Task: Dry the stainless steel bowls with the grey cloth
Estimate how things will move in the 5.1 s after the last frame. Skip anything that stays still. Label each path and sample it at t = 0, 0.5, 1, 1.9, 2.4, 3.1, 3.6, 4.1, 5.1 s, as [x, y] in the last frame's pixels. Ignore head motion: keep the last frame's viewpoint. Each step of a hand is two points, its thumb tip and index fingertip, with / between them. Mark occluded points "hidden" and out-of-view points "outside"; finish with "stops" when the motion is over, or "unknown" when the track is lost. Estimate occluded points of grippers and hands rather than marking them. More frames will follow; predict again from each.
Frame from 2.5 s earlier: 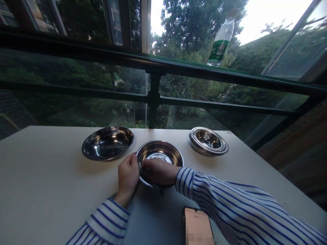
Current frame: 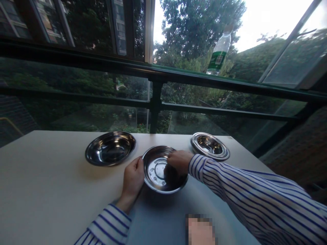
stainless steel bowl with embossed base: [164, 169] [163, 170] [163, 166] [165, 169] [167, 173] [172, 174] stops
grey cloth: [172, 171] [163, 169] [159, 185] [170, 169] [176, 186] [176, 157] [185, 172] [192, 178] [181, 197]
left hand: [144, 159]/[148, 158] [144, 159]/[148, 158] [143, 160]/[147, 157] [145, 159]/[149, 157] [148, 158]/[152, 157] [178, 165]/[172, 147] [181, 173]/[182, 162] [178, 171]/[178, 167] [156, 190]/[157, 195]
right hand: [167, 169]/[167, 165] [156, 164]/[154, 159] [151, 180]/[151, 175] [160, 163]/[159, 157] [165, 173]/[161, 169] [175, 144]/[176, 144] [184, 180]/[185, 151] [195, 181]/[191, 163] [190, 216]/[178, 200]

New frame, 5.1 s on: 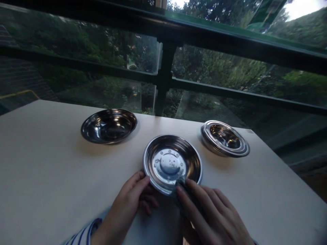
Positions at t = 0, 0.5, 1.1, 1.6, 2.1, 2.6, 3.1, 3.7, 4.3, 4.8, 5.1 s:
stainless steel bowl with embossed base: [173, 165] [173, 164] [169, 162] [169, 163] [170, 161] [166, 159] [164, 157] stops
grey cloth: [180, 189] [174, 186] [165, 183] [171, 185] [173, 182] [184, 174] [174, 179] [185, 171] [179, 177] [179, 180] [182, 177]
left hand: [153, 177]/[154, 181] [154, 175]/[152, 181] [147, 170]/[146, 177] [147, 169]/[145, 177] [155, 172]/[150, 170] [154, 173]/[146, 171] [154, 173]/[148, 172] [150, 171]/[145, 172] stops
right hand: [187, 210]/[176, 191] [175, 212]/[164, 196] [171, 212]/[159, 197] [174, 210]/[164, 198] [178, 208]/[170, 195] [184, 196]/[175, 185] [176, 200]/[168, 189] [187, 187]/[179, 176] [181, 194]/[174, 181] [181, 191]/[176, 175] [184, 187]/[178, 174]

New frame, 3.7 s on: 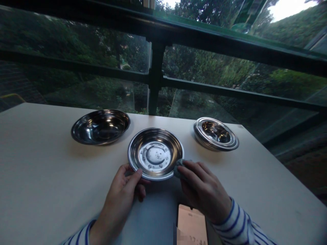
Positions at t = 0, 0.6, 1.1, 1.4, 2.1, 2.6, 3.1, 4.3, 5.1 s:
stainless steel bowl with embossed base: [156, 154] [157, 154] [157, 153] [157, 154] [158, 157] [157, 157] [158, 157] [158, 160] [160, 160]
grey cloth: [179, 167] [173, 174] [173, 176] [175, 173] [175, 174] [173, 176] [177, 173] [184, 164] [185, 157]
left hand: [144, 169]/[140, 171] [145, 168]/[141, 169] [144, 168]/[140, 168] [143, 167]/[141, 169] [142, 167]/[140, 175] [140, 165]/[138, 174] [138, 164]/[137, 165] [139, 163]/[139, 154] [140, 162]/[142, 155]
right hand: [181, 183]/[173, 172] [176, 190]/[168, 178] [175, 187]/[170, 172] [178, 182]/[172, 170] [179, 186]/[171, 176] [182, 182]/[173, 172] [185, 181]/[175, 171] [191, 169]/[183, 160] [190, 157]/[183, 153]

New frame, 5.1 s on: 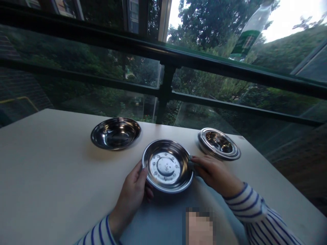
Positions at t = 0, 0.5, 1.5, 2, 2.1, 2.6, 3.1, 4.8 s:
grey cloth: [191, 164] [191, 157] [181, 144] [162, 143] [155, 145] [168, 143] [161, 145] [151, 182]
right hand: [196, 164]/[188, 160] [194, 157]/[187, 153] [182, 145]/[177, 143] [158, 143]/[158, 140] [155, 145]/[153, 143] [167, 144]/[166, 141] [162, 146]/[157, 146] [157, 184]/[154, 186]

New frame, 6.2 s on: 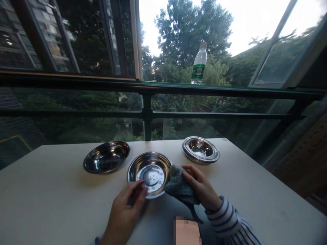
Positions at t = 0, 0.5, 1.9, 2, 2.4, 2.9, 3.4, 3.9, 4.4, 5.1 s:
grey cloth: [180, 187] [187, 175] [191, 172] [192, 173] [191, 169] [189, 172] [185, 161] [187, 157] [193, 156] [184, 158]
left hand: [148, 190]/[146, 184] [182, 164]/[179, 160] [180, 162]/[181, 162] [177, 160]/[176, 159] [195, 177]/[190, 163] [185, 165]/[186, 161] [178, 154]/[175, 152] [170, 150]/[168, 146] [173, 143]/[173, 140] [170, 143]/[157, 132]
right hand: [183, 172]/[179, 171] [192, 175]/[188, 157] [205, 163]/[195, 162] [206, 163]/[195, 163] [202, 164]/[192, 162] [199, 169]/[190, 163] [198, 167]/[196, 157] [208, 159]/[204, 156] [213, 139]/[211, 146] [212, 133]/[206, 135]

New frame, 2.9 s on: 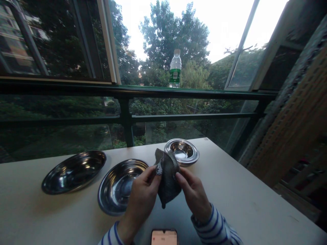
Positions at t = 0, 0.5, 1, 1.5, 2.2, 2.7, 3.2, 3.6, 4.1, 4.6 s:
grey cloth: [168, 178] [164, 166] [165, 162] [171, 160] [163, 163] [161, 162] [159, 155] [160, 159] [154, 158] [160, 156]
left hand: [163, 171]/[165, 166] [154, 160]/[153, 158] [146, 157]/[146, 153] [150, 149]/[150, 146] [147, 149]/[135, 138] [143, 151]/[138, 141] [138, 149]/[137, 150] [145, 146]/[148, 149] [147, 152]/[149, 147] [153, 156]/[149, 149]
right hand: [176, 173]/[169, 168] [177, 172]/[177, 161] [187, 161]/[183, 159] [189, 142]/[188, 148] [189, 135]/[184, 137] [189, 144]/[195, 127] [189, 147]/[183, 146] [175, 148]/[173, 150] [166, 157]/[159, 145] [172, 153]/[168, 148]

